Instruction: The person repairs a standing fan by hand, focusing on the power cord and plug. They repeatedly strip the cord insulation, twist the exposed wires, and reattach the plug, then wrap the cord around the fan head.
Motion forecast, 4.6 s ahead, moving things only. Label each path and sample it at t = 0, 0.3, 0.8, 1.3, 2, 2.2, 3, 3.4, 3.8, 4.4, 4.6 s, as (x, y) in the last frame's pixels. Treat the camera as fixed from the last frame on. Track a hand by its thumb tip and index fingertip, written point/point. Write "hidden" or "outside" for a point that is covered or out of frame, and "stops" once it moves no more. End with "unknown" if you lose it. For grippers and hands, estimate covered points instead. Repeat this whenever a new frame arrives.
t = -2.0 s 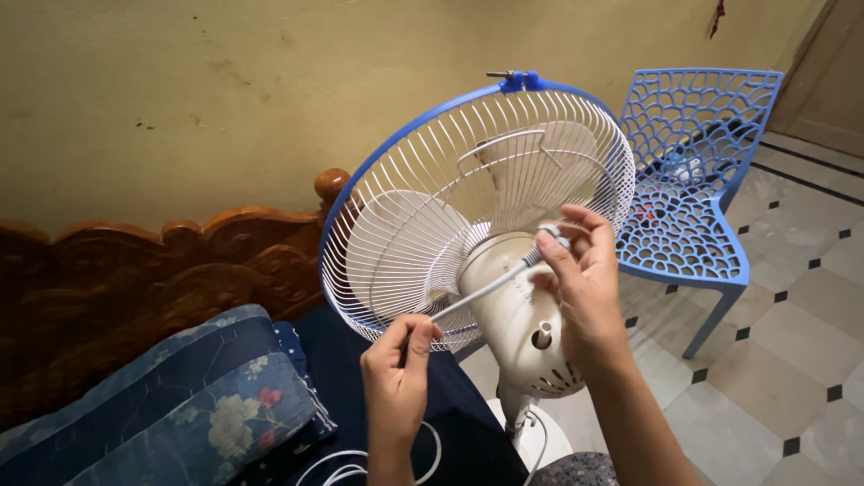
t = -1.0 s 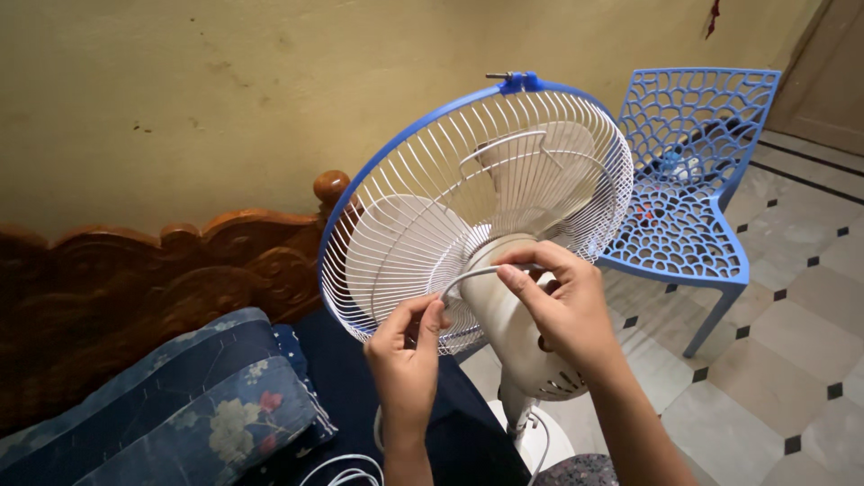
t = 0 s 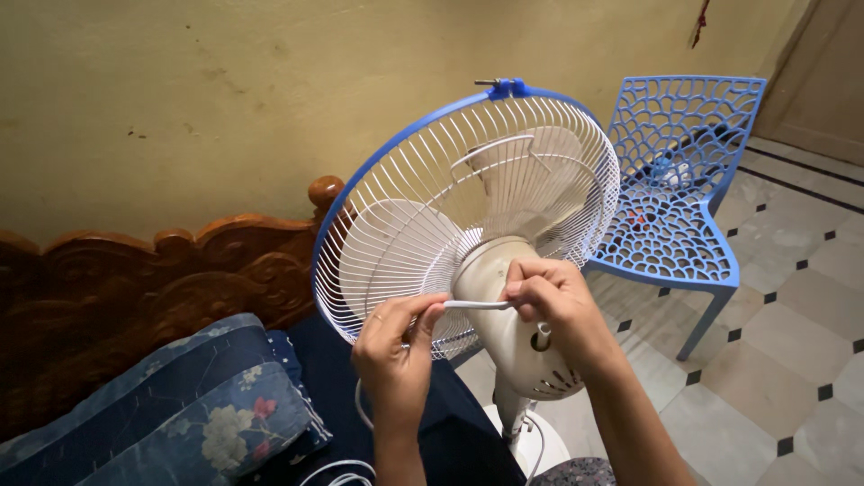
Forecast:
grey-white power cord with plug: (475, 305) (491, 302) (471, 291) (473, 298) (464, 301) (460, 287) (472, 289) (470, 284) (475, 284) (466, 271) (466, 275)
left hand: (445, 304)/(437, 291) (465, 301)/(457, 290) (463, 298)/(451, 292) (474, 305)/(465, 292) (461, 310)/(454, 300) (434, 313)/(428, 308) (452, 306)/(450, 304) (455, 301)/(446, 296) (464, 305)/(457, 306) (446, 306)/(436, 299) (450, 310)/(443, 298)
right hand: (517, 284)/(517, 306) (533, 283)/(543, 307) (479, 300)/(473, 288) (484, 299)/(478, 289) (476, 302)/(472, 294) (494, 273)/(490, 266) (495, 279)/(493, 268) (484, 293)/(484, 270) (495, 283)/(499, 265) (505, 269)/(496, 241) (503, 272)/(496, 249)

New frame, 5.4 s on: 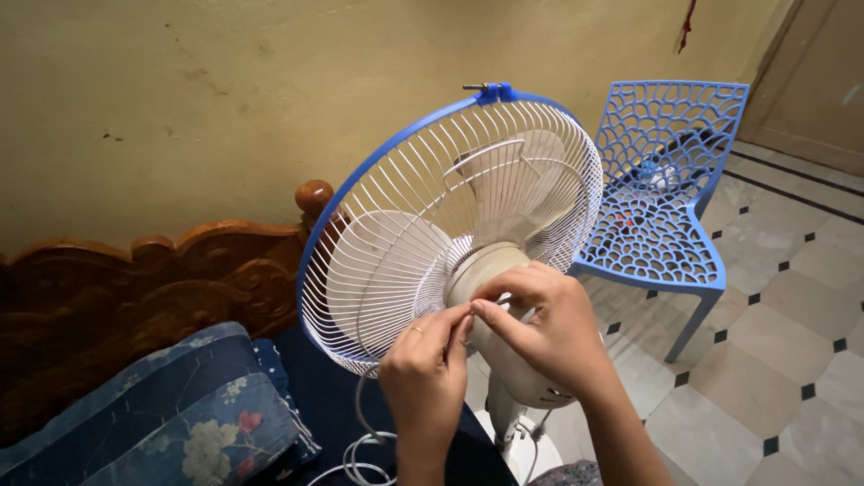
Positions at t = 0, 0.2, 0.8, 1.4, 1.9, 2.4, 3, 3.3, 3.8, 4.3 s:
grey-white power cord with plug: (471, 308) (461, 315) (482, 319) (474, 306) (465, 301) (472, 303) (483, 310) (489, 312) (470, 313) (462, 306)
left hand: (465, 318)/(460, 307) (462, 325)/(446, 315) (478, 332)/(470, 321) (467, 316)/(456, 308) (436, 343)/(438, 336) (472, 323)/(469, 329) (476, 326)/(472, 316) (485, 323)/(477, 316) (435, 342)/(432, 331) (443, 321)/(435, 313)
right hand: (479, 308)/(480, 300) (483, 307)/(482, 301) (489, 310)/(480, 299) (490, 305)/(490, 299) (520, 284)/(515, 273) (506, 282)/(499, 279) (486, 311)/(490, 289) (493, 323)/(493, 308) (520, 285)/(510, 277) (500, 302)/(498, 291)

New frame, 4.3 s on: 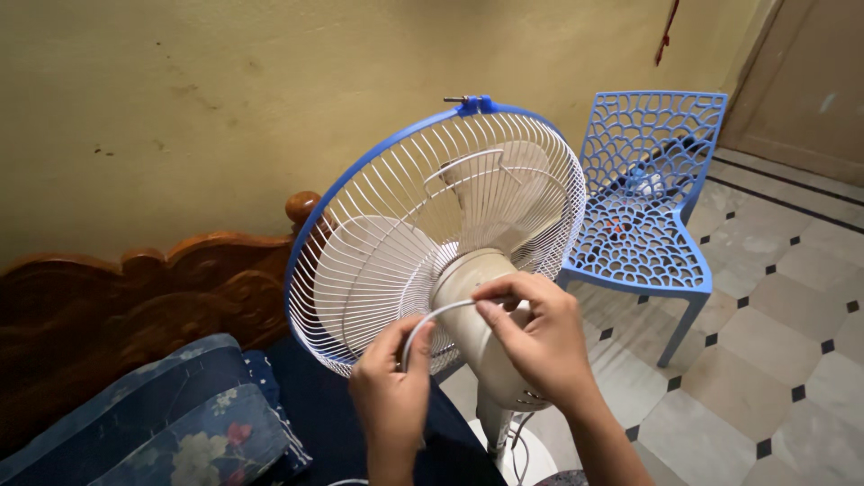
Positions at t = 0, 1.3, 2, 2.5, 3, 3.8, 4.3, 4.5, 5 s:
grey-white power cord with plug: (445, 309) (442, 345) (440, 333) (432, 322) (428, 313) (414, 325) (425, 329) (426, 329) (420, 318)
left hand: (427, 325)/(420, 316) (411, 358)/(401, 348) (412, 361)/(400, 356) (407, 345)/(398, 342) (421, 328)/(418, 325) (390, 356)/(390, 354) (417, 344)/(407, 338) (424, 339)/(413, 332) (413, 365)/(422, 362)
right hand: (482, 305)/(480, 294) (480, 329)/(488, 330) (475, 322)/(477, 314) (472, 319)/(470, 301) (444, 307)/(447, 307) (442, 311)/(439, 305) (439, 333)/(433, 305) (437, 338)/(432, 313) (450, 294)/(452, 279)

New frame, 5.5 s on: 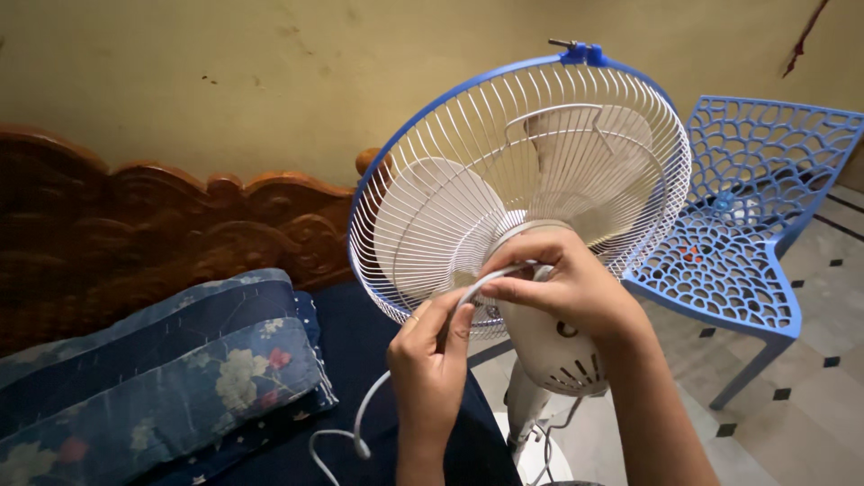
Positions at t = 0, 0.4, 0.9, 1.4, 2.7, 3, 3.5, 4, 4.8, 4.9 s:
left hand: (471, 306)/(470, 288) (475, 307)/(472, 289) (466, 308)/(463, 299) (472, 285)/(466, 270) (481, 303)/(476, 284) (432, 314)/(434, 302) (466, 313)/(469, 301) (476, 321)/(476, 309) (436, 305)/(444, 305) (425, 308)/(433, 309)
right hand: (486, 295)/(485, 282) (496, 279)/(496, 272) (497, 291)/(491, 262) (490, 289)/(485, 266) (490, 288)/(491, 277) (495, 280)/(495, 269) (505, 271)/(500, 258) (512, 270)/(509, 234) (514, 247)/(521, 239) (504, 267)/(507, 255)

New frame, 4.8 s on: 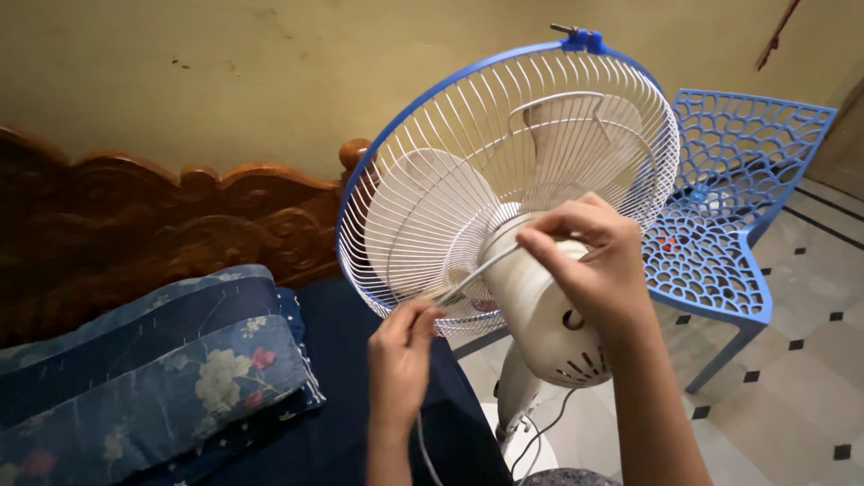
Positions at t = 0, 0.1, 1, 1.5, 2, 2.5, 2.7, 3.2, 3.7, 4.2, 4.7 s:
grey-white power cord with plug: (477, 273) (468, 286) (491, 262) (487, 273) (506, 274) (497, 280) (499, 273) (526, 263) (579, 230) (581, 257) (504, 333)
left hand: (436, 305)/(443, 304) (424, 308)/(431, 309) (485, 287)/(481, 274) (466, 301)/(463, 288) (505, 298)/(498, 284) (468, 304)/(473, 308) (480, 293)/(491, 305) (519, 303)/(510, 291) (583, 284)/(577, 231) (568, 283)/(574, 274) (488, 386)/(477, 404)
right hand: (518, 244)/(524, 236) (508, 265)/(510, 253) (512, 262)/(517, 248) (502, 277)/(507, 250) (530, 264)/(538, 257) (531, 274)/(521, 257) (531, 272)/(517, 255) (567, 231)/(560, 224) (581, 225)/(577, 218) (611, 348)/(614, 334) (532, 412)/(526, 412)

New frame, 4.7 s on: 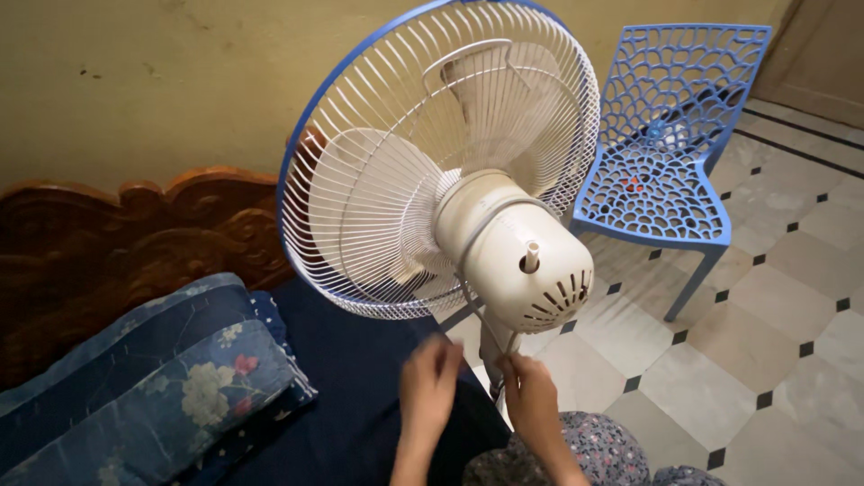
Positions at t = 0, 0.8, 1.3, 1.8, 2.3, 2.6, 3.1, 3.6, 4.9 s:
grey-white power cord with plug: (466, 290) (455, 333) (448, 381) (426, 373) (416, 373) (413, 372) (376, 353) (370, 318) (391, 171)
left hand: (458, 345)/(451, 364) (440, 385)/(457, 381) (375, 350)/(387, 358) (286, 355)/(298, 316) (293, 371)/(332, 349) (303, 373)/(335, 354) (235, 353)/(263, 336) (305, 318)/(327, 278) (354, 156)/(374, 153)
right hand: (505, 360)/(500, 360) (507, 398)/(489, 400) (529, 372)/(511, 386) (520, 364)/(516, 339) (540, 335)/(530, 334) (526, 332)/(523, 333) (492, 395)/(485, 390) (445, 293)/(433, 243) (481, 177)/(498, 153)

